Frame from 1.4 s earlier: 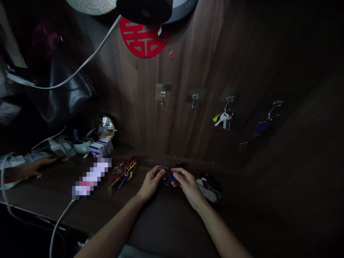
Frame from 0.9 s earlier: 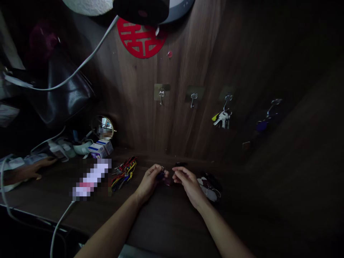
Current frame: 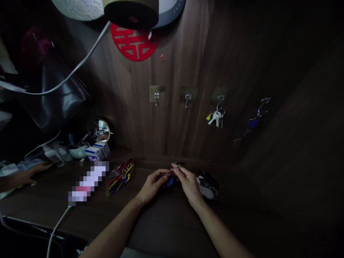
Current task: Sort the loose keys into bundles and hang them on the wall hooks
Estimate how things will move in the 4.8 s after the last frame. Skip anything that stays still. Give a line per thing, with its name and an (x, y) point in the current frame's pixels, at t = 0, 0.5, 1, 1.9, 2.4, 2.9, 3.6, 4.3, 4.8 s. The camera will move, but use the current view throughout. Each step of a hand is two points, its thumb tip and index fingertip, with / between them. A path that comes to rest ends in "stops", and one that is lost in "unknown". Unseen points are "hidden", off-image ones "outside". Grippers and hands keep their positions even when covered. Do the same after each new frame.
key ring with blue fob: (170, 180) (199, 169) (241, 158) (262, 131) (252, 131) stops
key ring with red tag: (164, 182) (164, 182) (164, 182) (164, 182) (164, 182) (164, 182) (164, 182) (166, 183) (165, 189)
left hand: (169, 177)/(171, 172) (169, 177)/(170, 175) (171, 177)/(171, 176) (170, 176)/(170, 175) (169, 175)/(169, 175) (166, 172)/(167, 174) (161, 170)/(162, 171) (163, 173)/(166, 170) (170, 179)/(172, 177)
right hand: (174, 168)/(172, 164) (203, 159)/(201, 153) (243, 146)/(244, 146) (264, 120)/(267, 118) (255, 137)/(251, 136) (209, 155)/(208, 155) (179, 177)/(179, 177) (172, 174)/(172, 176) (175, 169)/(175, 172)

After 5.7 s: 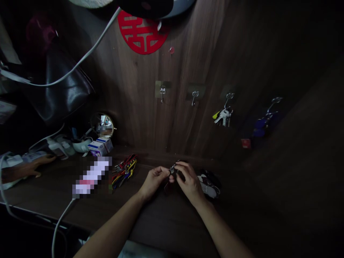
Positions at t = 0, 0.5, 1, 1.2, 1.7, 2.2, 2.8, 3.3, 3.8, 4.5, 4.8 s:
key ring with red tag: (169, 179) (167, 187) (174, 178) (195, 170) (247, 146) (254, 136) (254, 136) stops
black car key bunch: (212, 179) (212, 179) (212, 179) (212, 179) (212, 179) (212, 179) (212, 179) (212, 179) (212, 179) (202, 174) (197, 172)
left hand: (170, 171)/(170, 175) (169, 170)/(169, 179) (171, 172)/(173, 176) (173, 173)/(174, 174) (175, 174)/(175, 175) (175, 173)/(175, 175) (174, 174)/(174, 174) (173, 174)/(174, 175) (176, 177)/(175, 179) stops
right hand: (179, 173)/(173, 169) (178, 170)/(176, 172) (196, 162)/(194, 164) (213, 155)/(211, 156) (271, 127)/(269, 130) (282, 112)/(287, 112) (267, 129)/(269, 126) (228, 155)/(226, 154) (211, 167)/(208, 167) (206, 173)/(201, 171) (200, 169)/(199, 166)

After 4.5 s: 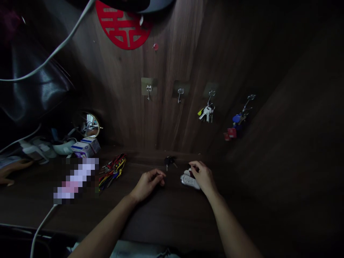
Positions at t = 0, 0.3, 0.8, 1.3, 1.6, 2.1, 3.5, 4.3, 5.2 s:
black car key bunch: (188, 168) (184, 167) (169, 167) (162, 171) (162, 170) (160, 172) (176, 160) (176, 115) (175, 113)
left hand: (164, 175)/(165, 178) (163, 174)/(165, 177) (164, 176)/(165, 164) (164, 172)/(166, 169) (160, 168)/(162, 168) (157, 165)/(163, 171) (163, 170)/(168, 175) (162, 170)/(166, 173) (151, 164)/(155, 168)
right hand: (192, 167)/(189, 165) (186, 164)/(186, 161) (176, 167)/(175, 161) (172, 169)/(169, 160) (169, 170)/(167, 164) (169, 170)/(167, 163) (185, 151)/(182, 153) (180, 101)/(179, 105) (172, 159)/(168, 151)

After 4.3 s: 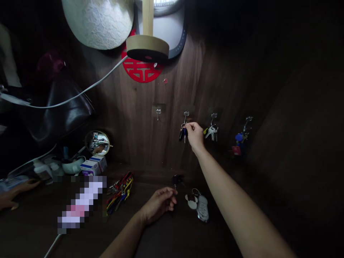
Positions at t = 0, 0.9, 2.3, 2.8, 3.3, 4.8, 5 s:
small black keys with metal clip: (178, 180) (178, 180) (173, 194) (167, 191) stops
left hand: (173, 191)/(177, 195) (163, 184)/(165, 188) (171, 192)/(173, 184) (164, 185)/(168, 184) (165, 185)/(169, 189) (167, 186)/(168, 191) (169, 188)/(169, 193)
right hand: (187, 123)/(186, 126) (180, 178)/(176, 170) (172, 184)/(174, 188) (172, 183)/(173, 185) (172, 184)/(173, 182) (169, 184)/(167, 182) (169, 185)/(167, 184)

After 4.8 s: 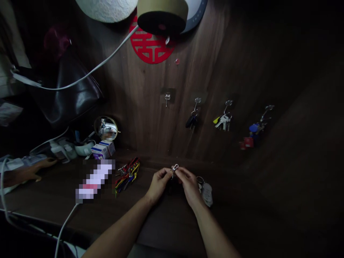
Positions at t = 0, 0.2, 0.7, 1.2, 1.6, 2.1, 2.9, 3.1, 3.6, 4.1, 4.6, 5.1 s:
small black keys with metal clip: (174, 178) (175, 177) (185, 170) (195, 127) stops
keychain with grey remote fob: (206, 193) (206, 193) (206, 193) (206, 193) (206, 193) (206, 193) (206, 193) (206, 193) (199, 192) (189, 195) stops
right hand: (176, 170)/(174, 168) (176, 170)/(173, 170) (188, 159)/(184, 160) (198, 114)/(195, 118) (195, 113)/(195, 120) (191, 134)/(193, 134) (210, 180)/(208, 180) (209, 181)/(206, 180) (194, 180)/(192, 177) (182, 180)/(180, 175) (184, 177)/(182, 176) (183, 175)/(180, 175)

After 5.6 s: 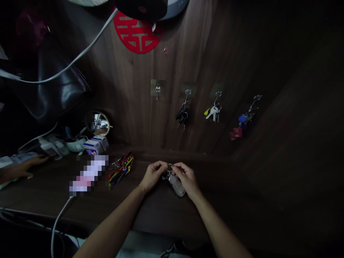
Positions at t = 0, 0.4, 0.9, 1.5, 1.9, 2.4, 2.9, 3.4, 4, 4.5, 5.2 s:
keychain with grey remote fob: (176, 183) (174, 183) (173, 183) (173, 186) (175, 180) (184, 150) (182, 119) (185, 122) stops
left hand: (168, 166)/(169, 168) (170, 167)/(170, 168) (168, 165)/(168, 169) (167, 164)/(167, 170) (165, 161)/(167, 166) (165, 161)/(168, 167) (165, 161)/(168, 167) (165, 161)/(167, 167) (165, 161)/(167, 167) (165, 162)/(167, 167) (156, 165)/(159, 166)
right hand: (173, 167)/(172, 169) (175, 165)/(175, 168) (174, 166)/(172, 168) (172, 167)/(172, 171) (180, 162)/(178, 164) (189, 136)/(189, 138) (189, 102)/(190, 106) (186, 103)/(188, 107) (189, 136)/(188, 134) (178, 164)/(178, 164) (172, 171)/(169, 171)

